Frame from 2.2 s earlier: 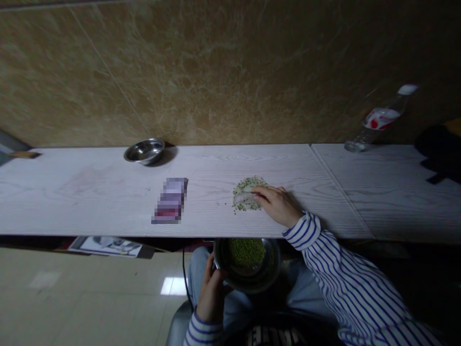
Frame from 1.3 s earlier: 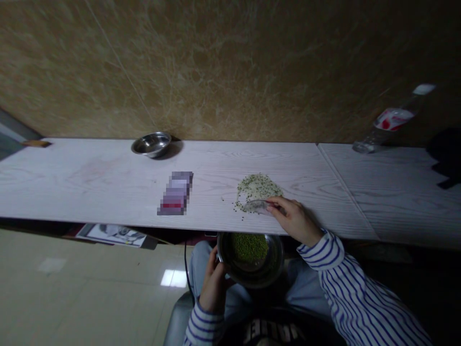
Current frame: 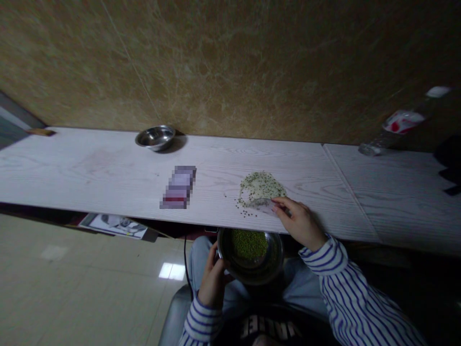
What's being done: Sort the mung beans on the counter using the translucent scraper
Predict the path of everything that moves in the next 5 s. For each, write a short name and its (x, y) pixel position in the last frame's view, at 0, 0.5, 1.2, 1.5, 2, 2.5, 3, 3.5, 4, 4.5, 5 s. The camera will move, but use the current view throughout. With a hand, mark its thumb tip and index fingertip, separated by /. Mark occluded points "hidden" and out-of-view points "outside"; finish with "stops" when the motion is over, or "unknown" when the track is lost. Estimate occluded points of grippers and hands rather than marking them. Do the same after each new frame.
translucent plastic scraper: (265, 206) (253, 204) (251, 203) (256, 200) (247, 201) (253, 203) (249, 203) (248, 204) (245, 203) (249, 200) (252, 198)
right hand: (276, 206)/(269, 202) (266, 206)/(259, 201) (262, 205)/(256, 200) (268, 201)/(262, 196) (260, 202)/(254, 196) (265, 205)/(260, 199) (263, 204)/(257, 199) (260, 204)/(255, 199) (258, 203)/(253, 198) (261, 201)/(256, 196) (261, 200)/(257, 195)

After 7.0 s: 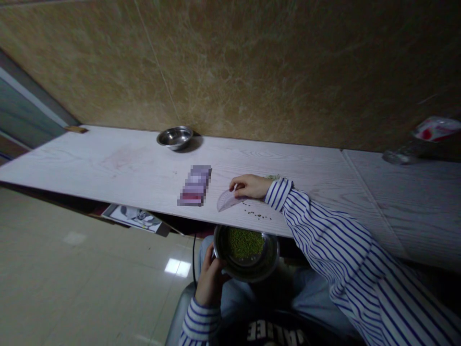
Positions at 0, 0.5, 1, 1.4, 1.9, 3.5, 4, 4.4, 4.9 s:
translucent plastic scraper: (228, 200) (234, 211) (247, 212) (282, 211) (273, 210) (262, 225) (270, 220) (272, 210) (249, 196)
steel bowl of mung beans: (246, 252) (250, 254) (255, 254) (259, 254) (259, 255) (252, 257) (247, 259) (237, 265) hidden
left hand: (223, 259)/(218, 240) (228, 259)/(222, 240) (233, 259)/(226, 238) (237, 257)/(230, 238) (237, 260)/(230, 240) (233, 264)/(225, 244) (224, 266)/(219, 249) (212, 264)/(213, 249) unknown
right hand: (235, 195)/(229, 193) (240, 207)/(235, 205) (256, 205)/(249, 204) (291, 211)/(287, 206) (281, 213)/(277, 207) (276, 224)/(269, 220) (283, 222)/(278, 216) (284, 215)/(281, 211) (257, 201)/(259, 204)

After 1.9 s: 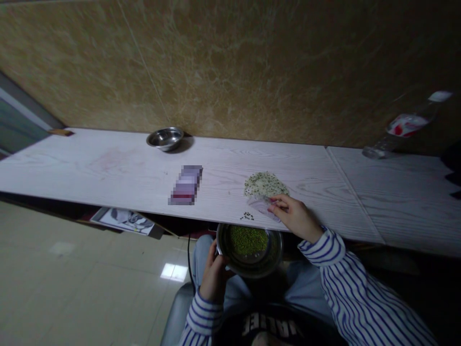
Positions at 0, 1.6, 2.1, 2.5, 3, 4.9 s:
translucent plastic scraper: (262, 206) (251, 220) (258, 214) (260, 205) (238, 192) (199, 190)
steel bowl of mung beans: (249, 249) (244, 252) (239, 255) (228, 260) hidden (129, 222)
left hand: (228, 255)/(222, 237) (224, 260)/(217, 241) (217, 262)/(212, 247) (203, 261)/(205, 247) unknown
right hand: (269, 208)/(266, 202) (264, 218)/(257, 214) (270, 216)/(266, 210) (271, 209)/(269, 206) (245, 197)/(248, 200) (194, 184)/(195, 187)

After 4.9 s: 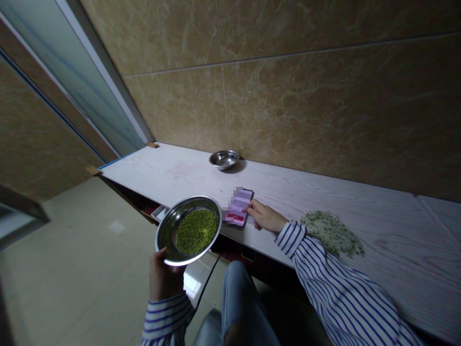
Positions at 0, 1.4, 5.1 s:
translucent plastic scraper: (251, 215) (357, 227) (358, 257)
steel bowl of mung beans: (189, 230) (277, 263) hidden
left hand: (187, 254)/(166, 250) (242, 255)/(247, 249) unknown
right hand: (248, 208)/(248, 211) (372, 233)/(365, 235) (366, 262)/(362, 264)

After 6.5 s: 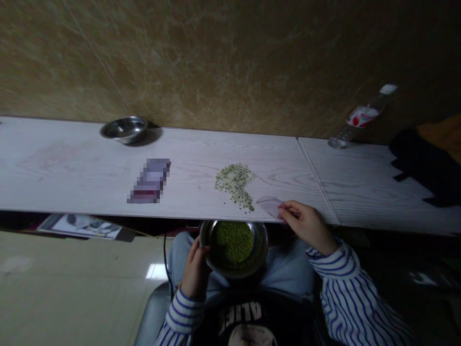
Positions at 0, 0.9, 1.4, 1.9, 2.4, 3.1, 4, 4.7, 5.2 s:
translucent plastic scraper: (270, 206) (263, 212) (262, 213) (258, 210) (249, 208) (262, 208) (268, 197) (270, 206) (262, 208)
right hand: (278, 209)/(276, 211) (272, 218)/(270, 220) (271, 217)/(268, 220) (264, 211)/(261, 213) (259, 210)/(256, 213) (268, 211)/(266, 212) (276, 199)/(274, 200) (278, 209)/(276, 211) (270, 209)/(267, 211)

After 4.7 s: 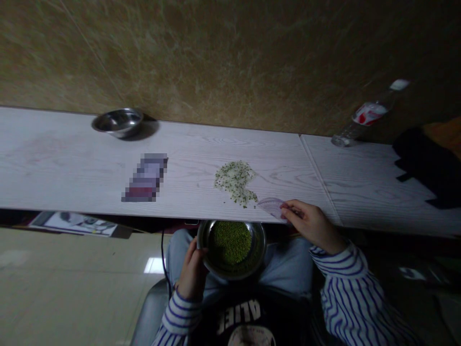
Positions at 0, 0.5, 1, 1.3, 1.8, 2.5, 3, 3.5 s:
translucent plastic scraper: (272, 207) (263, 208) (256, 208) (257, 206) (253, 205) (249, 205) stops
right hand: (280, 209)/(277, 211) (272, 209)/(269, 211) (265, 209)/(262, 211) (266, 207)/(262, 209) (262, 207)/(259, 208) (258, 206)/(255, 207) stops

